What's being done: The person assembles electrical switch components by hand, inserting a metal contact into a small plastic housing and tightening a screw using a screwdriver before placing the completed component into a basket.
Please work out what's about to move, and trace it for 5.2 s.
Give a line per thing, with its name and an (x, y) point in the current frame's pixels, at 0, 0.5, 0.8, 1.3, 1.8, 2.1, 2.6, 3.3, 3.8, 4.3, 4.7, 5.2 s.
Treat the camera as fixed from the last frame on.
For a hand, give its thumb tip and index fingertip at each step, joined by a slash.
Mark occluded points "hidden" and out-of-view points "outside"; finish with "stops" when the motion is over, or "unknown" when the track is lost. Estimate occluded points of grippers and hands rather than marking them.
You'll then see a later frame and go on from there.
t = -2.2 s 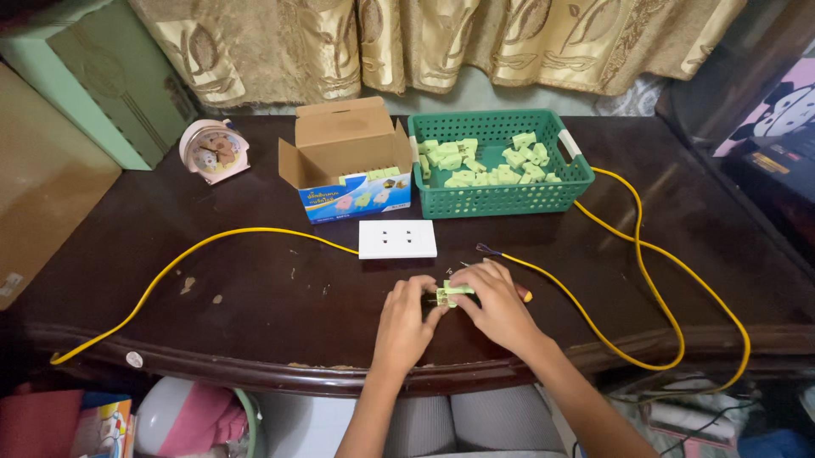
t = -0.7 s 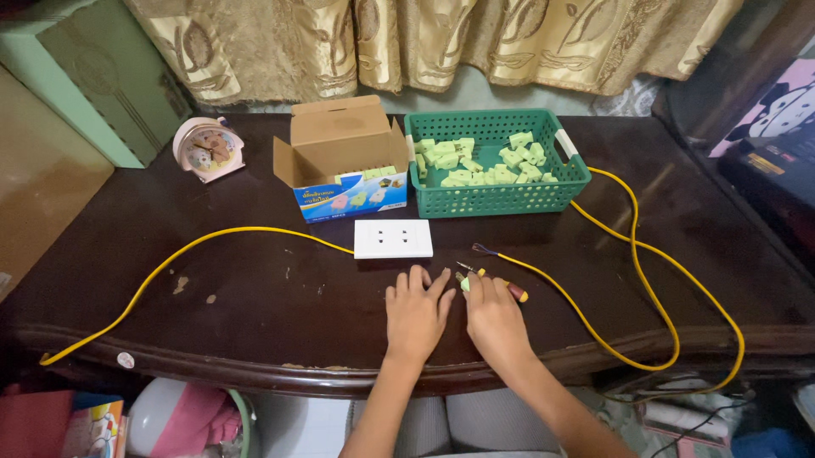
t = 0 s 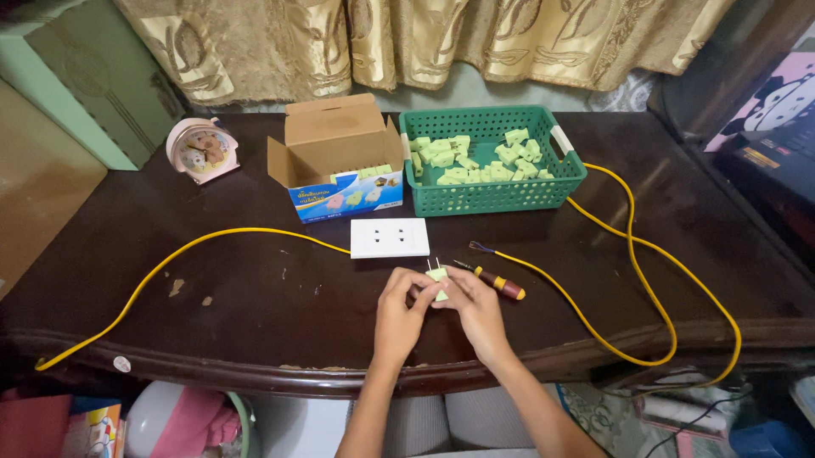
light green plug: (438, 282) (438, 278) (441, 263) (445, 259) (411, 256) (416, 256) (423, 258) (413, 258) (416, 258) (421, 255) (430, 257) (427, 259)
red and yellow screwdriver: (497, 281) (497, 281) (497, 281) (497, 281) (497, 281) (497, 281) (497, 281) (481, 272) (444, 276) (438, 271) (456, 280) (451, 277)
left hand: (440, 288)/(432, 287) (433, 280)/(430, 273) (439, 278)/(438, 264) (438, 262)/(437, 258) (400, 249)/(409, 256) (405, 250)/(412, 258) (416, 253)/(425, 260) (401, 252)/(414, 258) (405, 255)/(413, 260) (416, 260)/(420, 260) (426, 265)/(427, 255) (424, 265)/(426, 254)
right hand: (443, 282)/(440, 270) (451, 277)/(442, 270) (447, 277)/(443, 266) (445, 284)/(445, 277) (449, 282)/(455, 277) (443, 279)/(446, 280) (434, 259)/(434, 259) (476, 284)/(491, 270) (441, 285)/(448, 274) (446, 272)/(448, 275) (452, 291)/(463, 271) (452, 269)/(449, 271)

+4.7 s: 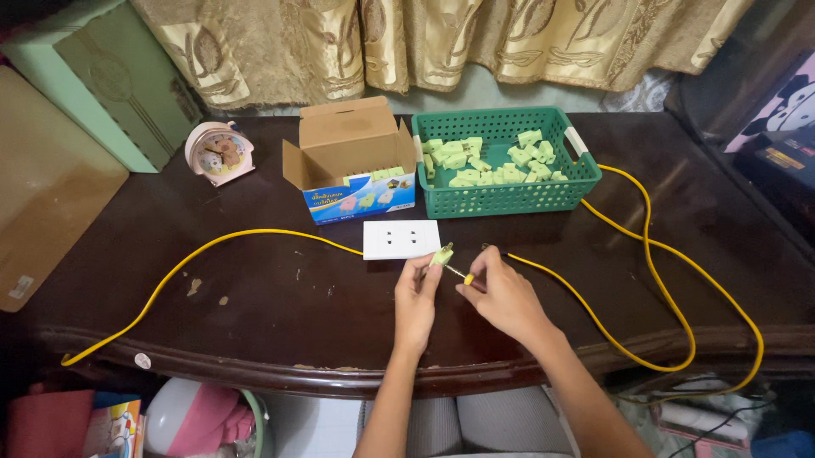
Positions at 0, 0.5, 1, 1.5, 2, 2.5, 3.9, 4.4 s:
right hand: (464, 291)/(476, 271) (464, 269)/(461, 271) (463, 276)/(464, 273) (459, 282)/(466, 274) (460, 294)/(473, 283) (458, 283)/(460, 295) (455, 290)/(466, 316) (467, 288)/(471, 301)

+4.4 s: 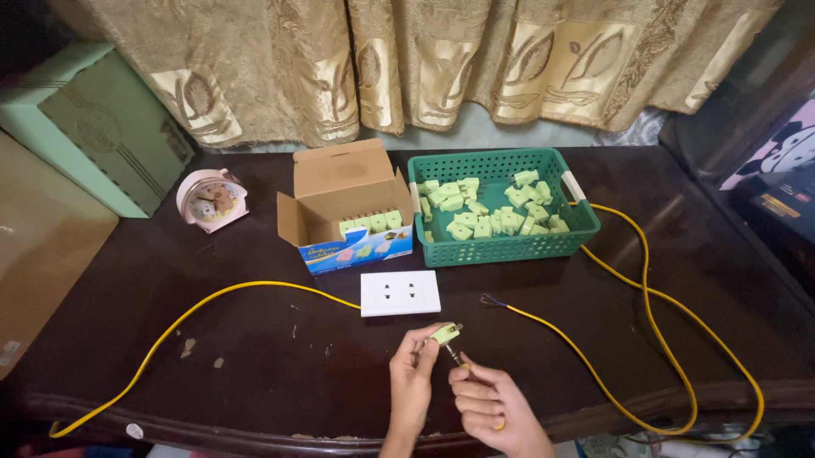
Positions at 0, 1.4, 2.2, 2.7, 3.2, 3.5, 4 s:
light green plug: (446, 333) (429, 332) (430, 363) (388, 332) (351, 211) (336, 209) hidden
red and yellow screwdriver: (466, 370) hidden hidden hidden (510, 375) stops
left hand: (435, 339)/(444, 331) (441, 349)/(414, 313) (442, 381)/(425, 353) (399, 355)/(379, 324) (352, 233)/(339, 199) (324, 214)/(330, 200) (326, 231)/(324, 226)

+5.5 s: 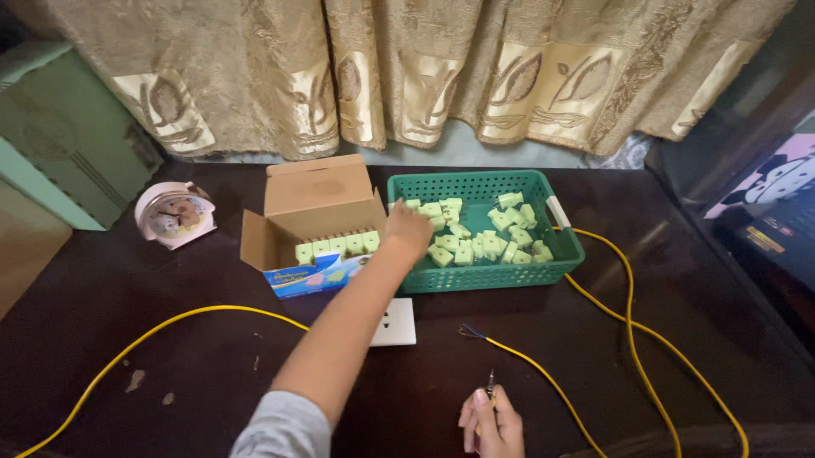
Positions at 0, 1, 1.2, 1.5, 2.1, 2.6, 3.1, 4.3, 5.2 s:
red and yellow screwdriver: (489, 393) (483, 382) (483, 386) (491, 387) (453, 365) (432, 367) (435, 369) (444, 364) (436, 369)
light green plug: hidden (442, 270) (428, 339) (425, 379) stops
left hand: (416, 240)/(417, 240) (434, 281)/(447, 254) (422, 349)/(432, 327) (405, 400)/(426, 375) (436, 399)/(424, 369) (436, 402)/(422, 375) stops
right hand: (480, 391)/(469, 417) (478, 387)/(463, 369) (484, 401)/(480, 361) (484, 397)/(485, 369) (456, 360)/(465, 351) (441, 365)/(426, 331) (444, 361)/(427, 348) (447, 358)/(446, 344) (446, 357)/(432, 332)

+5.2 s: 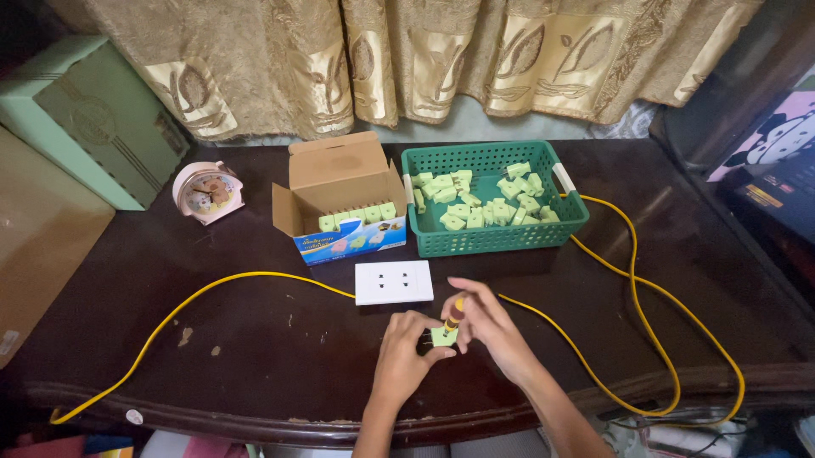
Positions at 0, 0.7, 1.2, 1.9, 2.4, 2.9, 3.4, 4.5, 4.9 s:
red and yellow screwdriver: (455, 316) (456, 315) (461, 312) (479, 307) (486, 314) (491, 310) (492, 309) (497, 315) (499, 316)
light green plug: (444, 336) (446, 335) (447, 337) (448, 340) (452, 357) (454, 359) (451, 357) (451, 337) (451, 336)
left hand: (454, 354)/(441, 329) (454, 353)/(439, 328) (447, 352)/(441, 329) (446, 357)/(437, 315) (450, 373)/(435, 320) (470, 349)/(446, 310) (457, 373)/(443, 342) (462, 357)/(446, 348) (444, 333)/(434, 326)
right hand: (464, 304)/(450, 285) (458, 309)/(455, 301) (463, 307)/(461, 302) (487, 299)/(486, 296) (499, 303)/(498, 304) (506, 304)/(506, 306) (492, 321)/(502, 320) stops

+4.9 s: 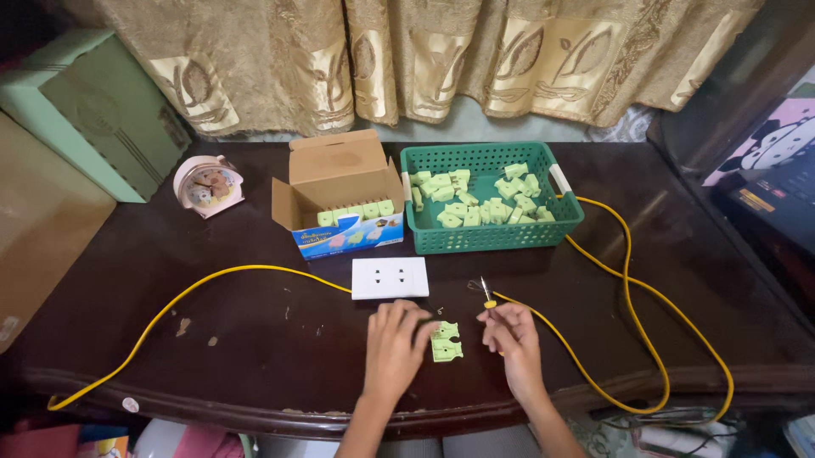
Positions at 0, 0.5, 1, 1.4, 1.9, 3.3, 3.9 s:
red and yellow screwdriver: (493, 312) (482, 314) (477, 326) (478, 330) (476, 329) (469, 328) (466, 325)
metal plug prong: hidden (421, 323) (434, 303) (441, 308) (441, 307) (435, 311) (434, 311)
left hand: (437, 327)/(429, 320) (418, 320)/(417, 330) (428, 312)/(427, 309) (436, 316)/(439, 308) (436, 316)/(440, 311) (435, 324)/(435, 313) (435, 324)/(433, 313)
right hand: (491, 320)/(497, 316) (481, 318)/(475, 319) (469, 327)/(465, 326) (465, 331)/(462, 324) stops

